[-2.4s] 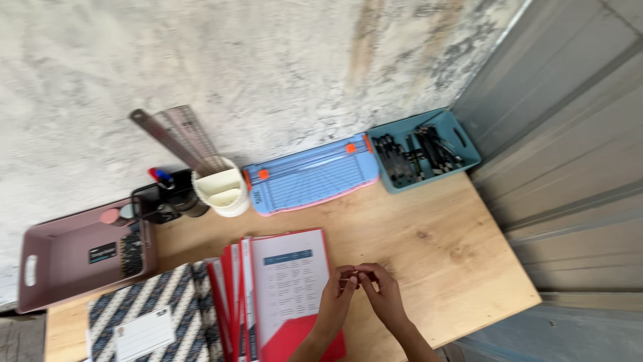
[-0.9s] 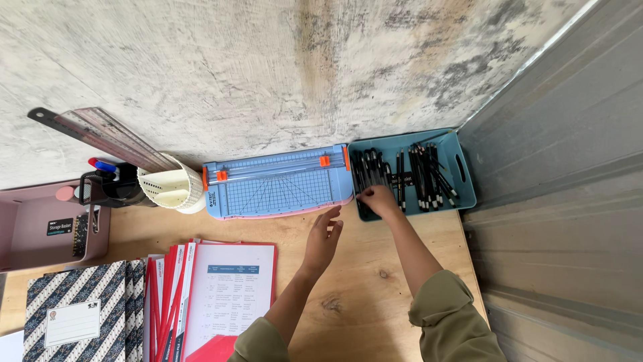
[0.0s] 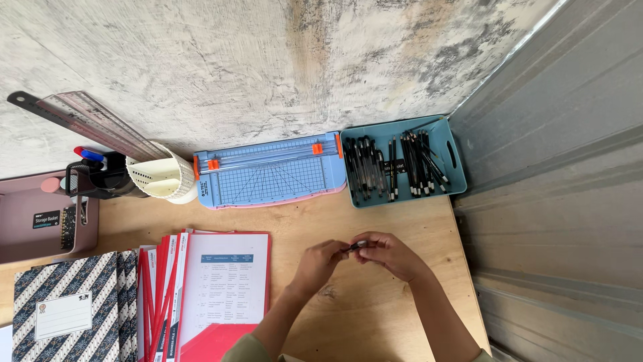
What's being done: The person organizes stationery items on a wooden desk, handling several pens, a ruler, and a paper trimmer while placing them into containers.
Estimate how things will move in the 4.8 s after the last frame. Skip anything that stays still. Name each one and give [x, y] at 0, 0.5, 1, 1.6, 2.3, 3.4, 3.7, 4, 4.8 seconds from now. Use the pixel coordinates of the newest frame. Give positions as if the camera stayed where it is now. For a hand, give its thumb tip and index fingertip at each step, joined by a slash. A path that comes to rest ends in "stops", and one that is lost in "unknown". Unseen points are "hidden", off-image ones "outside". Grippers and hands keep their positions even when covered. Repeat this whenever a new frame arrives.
black pen with silver tip: [354, 247] [331, 228] [338, 216] [343, 246] [330, 284] [273, 291] [251, 271] [226, 274] [114, 281]
left hand: [345, 255]/[346, 247] [340, 237]/[333, 236] [338, 229]/[334, 220] [339, 271]/[338, 266] [322, 316]/[316, 311] [275, 330]/[264, 322] [250, 315]/[247, 313] [225, 311]/[234, 308] [107, 295]/[101, 288]
right hand: [362, 251]/[352, 244] [349, 186]/[349, 181] [333, 214]/[337, 214] [337, 250]/[335, 245] [335, 281]/[332, 269] [267, 293]/[266, 286] [241, 307]/[244, 299] [218, 310]/[218, 296] [107, 287]/[111, 279]

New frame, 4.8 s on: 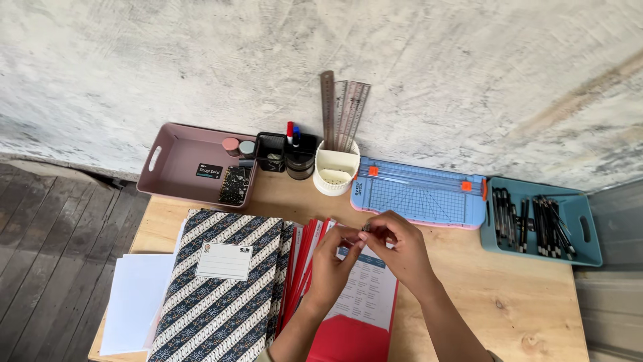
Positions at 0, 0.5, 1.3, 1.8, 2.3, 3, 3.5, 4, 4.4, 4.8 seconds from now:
black pen with silver tip: [364, 232] [341, 176] [319, 163] stops
black pen with clear barrel: hidden hidden hidden hidden hidden hidden [497, 220] [489, 301] [478, 299] [423, 296]
left hand: [365, 242]/[360, 234] [309, 213]/[310, 207] [335, 263]/[338, 260] [341, 267]/[343, 263] [431, 275]/[435, 274] [521, 312]/[519, 302] [479, 327]/[478, 316] [498, 280]/[505, 269] [492, 307]/[485, 294] [427, 305]/[418, 297]
right hand: [361, 235]/[368, 229] [350, 166]/[355, 161] [313, 163]/[316, 155] [322, 165]/[326, 154] [460, 249]/[459, 245] [493, 230]/[489, 220] [492, 226]/[493, 224] [487, 330]/[489, 318] [488, 305]/[485, 283] [430, 297]/[425, 284]

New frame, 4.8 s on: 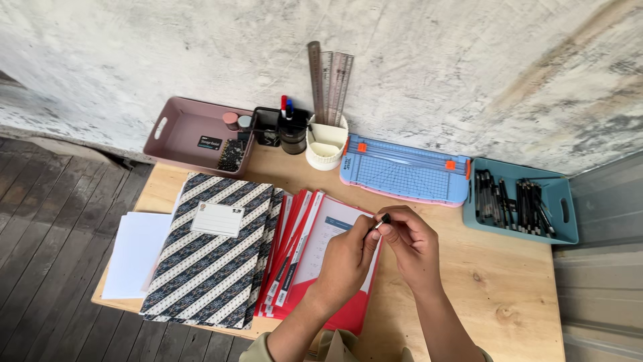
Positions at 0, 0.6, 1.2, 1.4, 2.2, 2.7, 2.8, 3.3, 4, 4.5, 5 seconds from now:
black pen with clear barrel: [378, 226] [363, 234] [367, 250] [370, 247] [379, 248] [380, 247] [379, 244] [375, 230] [364, 208] [353, 204] [355, 225]
left hand: [379, 231]/[373, 228] [361, 237]/[365, 224] [374, 244]/[375, 224] [378, 249]/[375, 228] [392, 240]/[393, 216] [391, 237]/[390, 214] [389, 237]/[388, 215] [378, 223]/[379, 208] [348, 202]/[348, 192] [328, 198]/[327, 193] [356, 223]/[350, 220]
right hand: [383, 227]/[381, 217] [414, 199]/[413, 195] [407, 206]/[413, 189] [405, 208]/[412, 192] [402, 210]/[404, 201] [398, 208]/[402, 201] [396, 209]/[399, 202] [380, 210]/[386, 190] [382, 225]/[389, 211] [391, 219]/[394, 209] [366, 227]/[367, 216]

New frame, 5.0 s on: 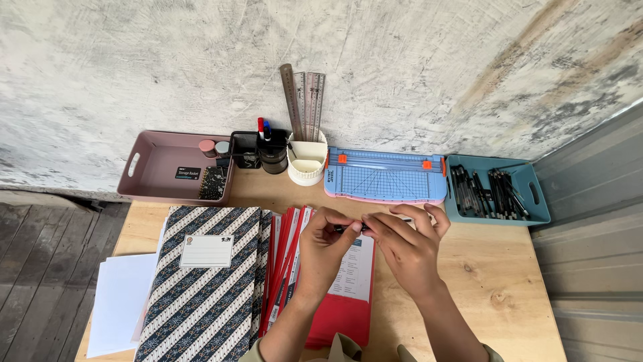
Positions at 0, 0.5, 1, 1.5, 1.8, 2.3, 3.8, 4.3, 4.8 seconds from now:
black pen with clear barrel: [357, 228] [347, 220] [369, 235] [354, 213] [380, 212] [392, 228] [370, 223] [343, 216] [342, 196]
left hand: [357, 226]/[351, 225] [319, 215]/[315, 219] [370, 240]/[364, 226] [330, 218]/[326, 210] [360, 234]/[349, 230] [363, 244]/[365, 239] [347, 236]/[343, 225] [333, 203]/[329, 196] [352, 216]/[355, 212]
right hand: [367, 229]/[368, 218] [414, 221]/[416, 215] [377, 240]/[377, 228] [414, 219]/[413, 213] [378, 231]/[377, 213] [431, 204]/[426, 201] [397, 219]/[393, 215] [368, 234]/[358, 242] [362, 219]/[346, 225]

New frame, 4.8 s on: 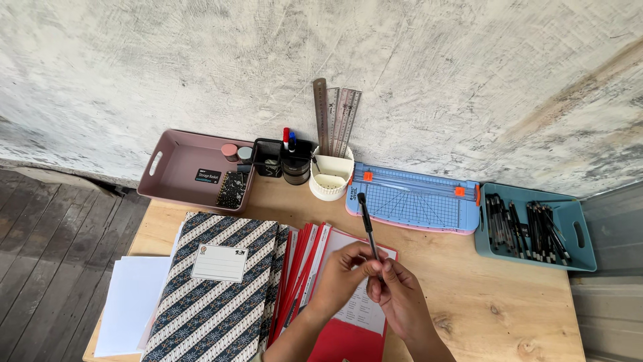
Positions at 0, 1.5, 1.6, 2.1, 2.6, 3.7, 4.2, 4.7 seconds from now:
black pen with clear barrel: [370, 235] [323, 163] [323, 163] [316, 159] stops
left hand: [379, 263]/[382, 258] [306, 167]/[302, 158] [307, 164]/[303, 155] [309, 156]/[307, 154] [306, 156]/[307, 153] [307, 156]/[305, 154] [308, 164]/[305, 157] [394, 248]/[395, 246]
right hand: [389, 263]/[371, 267] [328, 156]/[332, 147] [325, 158]/[329, 150] [313, 159]/[317, 152] [315, 156]/[316, 151] [314, 155]/[316, 150] [321, 159]/[323, 152] [399, 252]/[398, 249]

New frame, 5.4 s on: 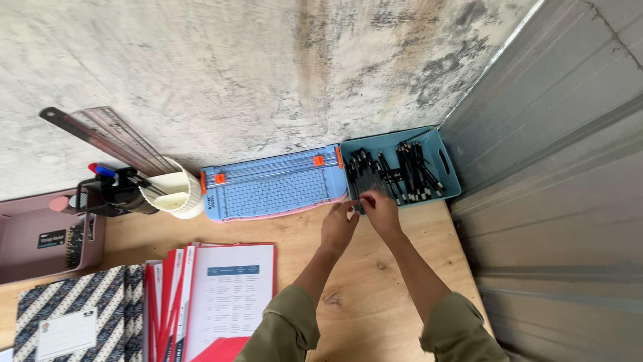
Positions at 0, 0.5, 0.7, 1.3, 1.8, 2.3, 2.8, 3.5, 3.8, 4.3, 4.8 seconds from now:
black capped pen: hidden hidden [354, 191] [346, 202] [267, 279] outside outside [157, 354] outside outside [169, 339]
left hand: [358, 214]/[356, 204] [354, 210]/[352, 196] [353, 212]/[353, 196] [328, 195]/[334, 188] [260, 256]/[271, 254] [187, 351]/[203, 344] outside/[178, 361] [155, 361]/[164, 348] outside/[185, 339] outside [133, 361]/[127, 355]
right hand: [362, 200]/[362, 196] [354, 199]/[355, 201] [352, 197]/[354, 200] [356, 220]/[356, 217] [284, 290]/[285, 278] [195, 316]/[196, 318] outside outside/[155, 348] [165, 343]/[166, 334] outside/[155, 351] [200, 338]/[202, 320]

